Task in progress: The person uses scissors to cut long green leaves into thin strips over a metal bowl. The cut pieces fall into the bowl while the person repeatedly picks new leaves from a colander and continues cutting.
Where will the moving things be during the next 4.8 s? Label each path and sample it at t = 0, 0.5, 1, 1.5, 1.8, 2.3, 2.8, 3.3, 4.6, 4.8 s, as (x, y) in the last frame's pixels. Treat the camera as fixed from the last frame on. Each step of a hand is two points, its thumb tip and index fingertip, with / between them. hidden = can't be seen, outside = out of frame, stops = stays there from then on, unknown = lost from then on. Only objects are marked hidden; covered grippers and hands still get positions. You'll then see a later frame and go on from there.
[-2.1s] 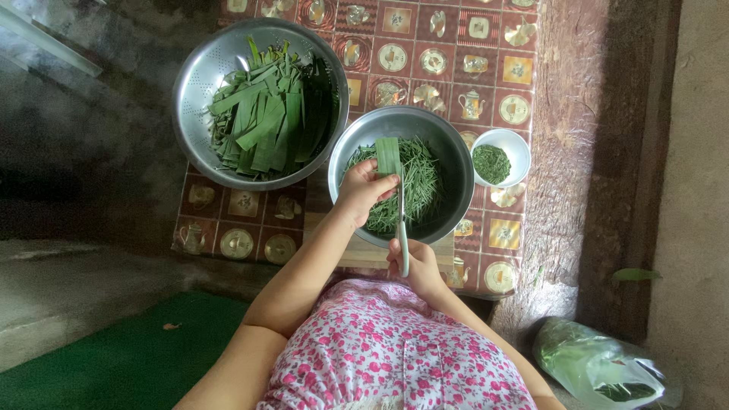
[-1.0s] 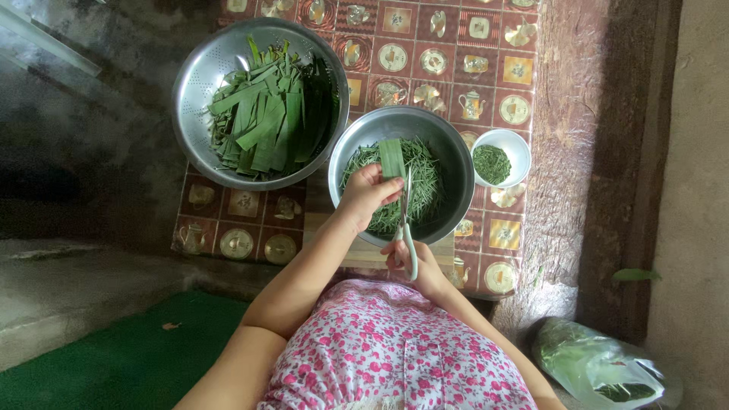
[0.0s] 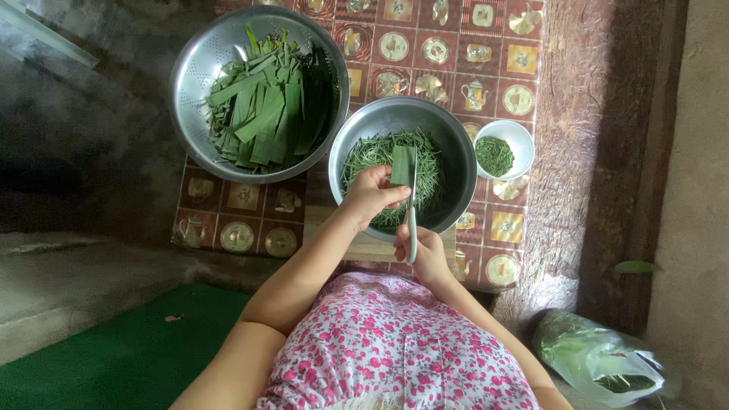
short green leaf piece: (402, 167) (387, 152) (392, 148) (406, 170) (397, 154) (396, 151) (408, 165) (393, 150) stops
left hand: (406, 191)/(409, 177) (397, 176)/(395, 171) (400, 171)/(399, 163) (411, 194)/(413, 184) (404, 179)/(406, 170) (402, 174)/(402, 165) (409, 189)/(409, 179) (400, 173)/(399, 165) stops

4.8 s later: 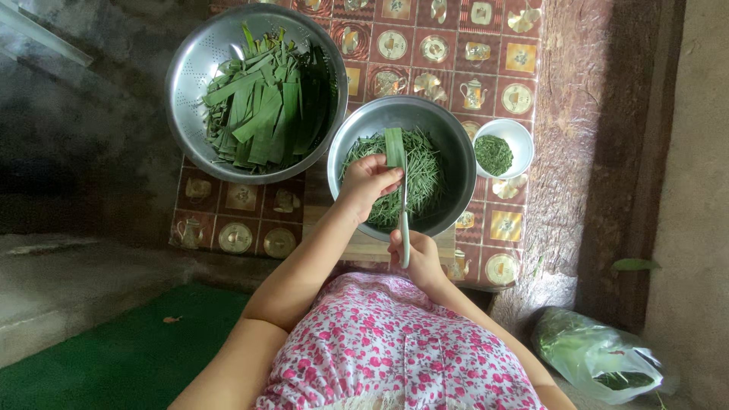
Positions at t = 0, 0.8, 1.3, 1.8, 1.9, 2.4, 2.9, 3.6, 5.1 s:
scissors with pale green handles: (404, 213) (411, 212) (407, 211) (429, 198) (431, 204) (413, 219) (411, 214) (408, 209) (405, 211)
short green leaf piece: (394, 149) (392, 151) (401, 152) (376, 169) (366, 167) (392, 155) (404, 154) (395, 146) (394, 145)
left hand: (400, 172)/(399, 164) (397, 175)/(396, 169) (404, 176)/(403, 169) (384, 191)/(385, 186) (372, 188)/(373, 182) (397, 177)/(398, 170) (404, 173)/(402, 162) (395, 166)/(396, 158) (393, 166)/(395, 160)
right hand: (395, 231)/(392, 250) (403, 226)/(393, 244) (396, 228)/(393, 250) (415, 219)/(412, 226) (420, 237)/(434, 246) (412, 233)/(404, 257) (404, 231)/(401, 249) (401, 225)/(399, 244) (398, 225)/(395, 242)

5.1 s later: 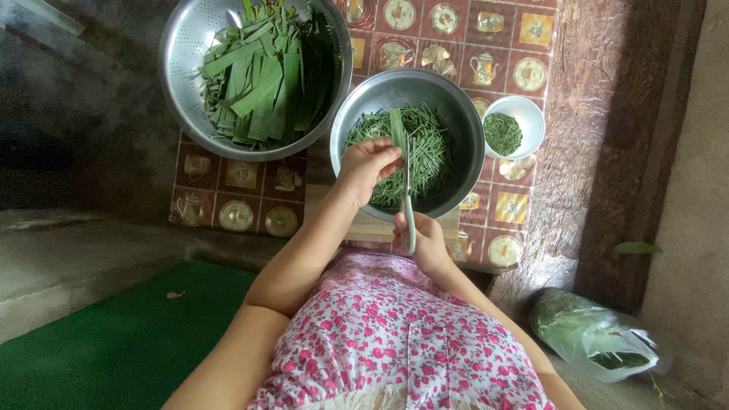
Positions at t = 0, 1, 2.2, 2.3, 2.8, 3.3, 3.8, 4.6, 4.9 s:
scissors with pale green handles: (408, 198) (414, 183) (411, 190) (412, 185) (402, 197) (408, 190) (404, 194) (410, 187) (407, 196)
short green leaf piece: (398, 130) (402, 144) (409, 149) (409, 153) (398, 132) (406, 146) (398, 136) (410, 155) (400, 137)
left hand: (396, 152)/(398, 145) (400, 170)/(401, 165) (404, 171)/(405, 163) (404, 175)/(405, 168) (395, 155)/(397, 149) (403, 167)/(404, 161) (394, 160)/(395, 155) (404, 175)/(405, 172) (398, 161)/(399, 155)
right hand: (400, 213)/(396, 231) (405, 199)/(401, 217) (401, 205)/(398, 224) (402, 201)/(399, 221) (394, 213)/(390, 227) stops

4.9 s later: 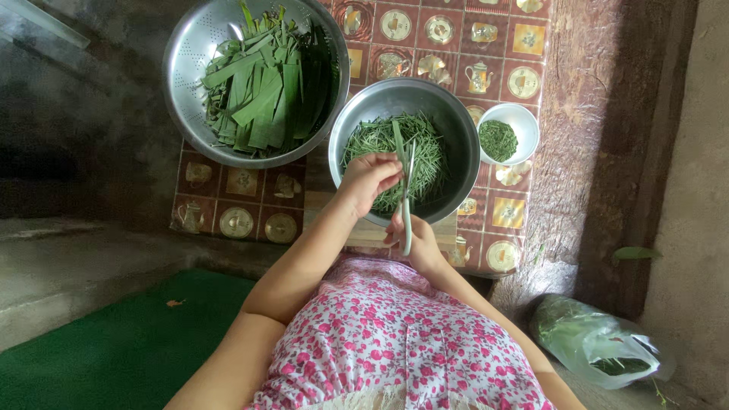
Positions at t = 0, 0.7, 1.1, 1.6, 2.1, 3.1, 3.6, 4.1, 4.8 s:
scissors with pale green handles: (406, 199) (408, 195) (408, 195) (403, 202) (409, 199) (407, 196) (419, 187) (406, 195) (364, 205)
short green leaf piece: (399, 141) (408, 154) (400, 145) (405, 141) (403, 143) (409, 144) hidden hidden hidden
long green leaf: (259, 99) (259, 99) (259, 99) (259, 99) (259, 99) (259, 99) (259, 99) (268, 97) (324, 133)
left hand: (397, 165)/(398, 159) (403, 176)/(403, 169) (397, 170)/(397, 167) (400, 165)/(401, 159) (400, 170)/(401, 166) (403, 168)/(404, 164) (382, 187)/(381, 178) (259, 116)/(242, 97) (309, 143)/(308, 138)
right hand: (396, 216)/(390, 226) (400, 211)/(395, 229) (400, 212)/(395, 228) (395, 218)/(391, 233) (401, 216)/(396, 229) (397, 211)/(394, 230) (413, 205)/(405, 219) (407, 216)/(392, 229) (364, 227)/(357, 242)

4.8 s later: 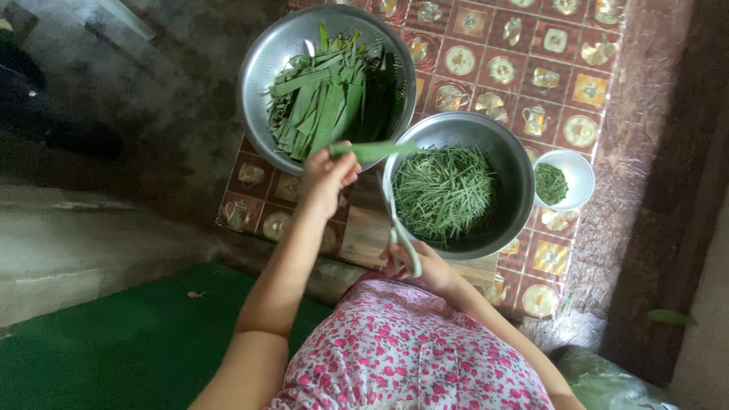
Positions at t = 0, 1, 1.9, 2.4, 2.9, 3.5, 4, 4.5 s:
scissors with pale green handles: (395, 222) (399, 211) (413, 226) (432, 232) (434, 229) (437, 225) (432, 227) (443, 213)
long green leaf: (371, 150) (381, 173) (386, 160) (429, 167) (438, 172) (432, 166) (438, 162) (447, 179)
left hand: (351, 157)/(351, 151) (378, 174)/(380, 173) (387, 180)/(388, 176) (426, 187)/(427, 179) (433, 193)/(433, 180) (430, 186)/(429, 177) (435, 184)/(434, 172) (442, 199)/(442, 188)
right hand: (394, 244)/(384, 258) (399, 228)/(392, 252) (410, 241)/(400, 263) (425, 249)/(418, 267) (425, 244)/(418, 261) (430, 240)/(422, 259) (423, 243)/(418, 261) (432, 230)/(425, 250)

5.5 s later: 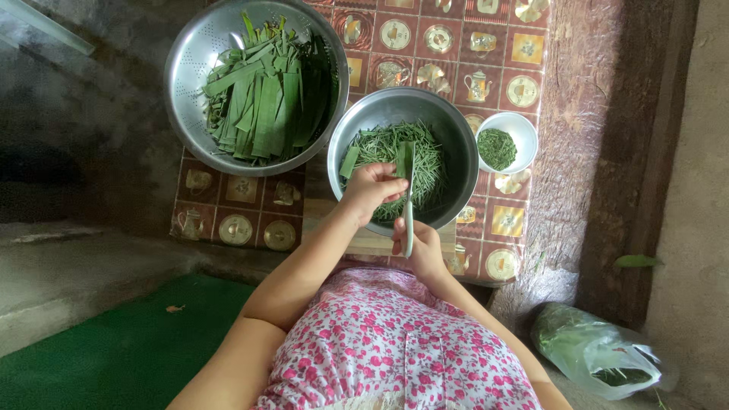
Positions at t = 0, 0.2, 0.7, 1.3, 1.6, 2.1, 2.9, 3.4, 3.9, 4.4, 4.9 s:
scissors with pale green handles: (409, 203) (411, 200) (401, 214) (411, 205) (409, 207) (400, 215) (409, 206) (402, 210) (409, 200) (402, 213) (409, 206)
long green leaf: (406, 161) (405, 167) (397, 150) (408, 169) (398, 163) (394, 158) (396, 157) (398, 145) (407, 165) (398, 146) (409, 161)
left hand: (405, 183)/(404, 172) (404, 189)/(405, 183) (397, 172)/(396, 165) (406, 190)/(408, 184) (399, 184)/(400, 179) (395, 178)/(395, 170) (396, 177)/(395, 174) (397, 165)/(397, 153) (404, 185)/(402, 171) (396, 167)/(396, 159) (406, 182)/(405, 169)

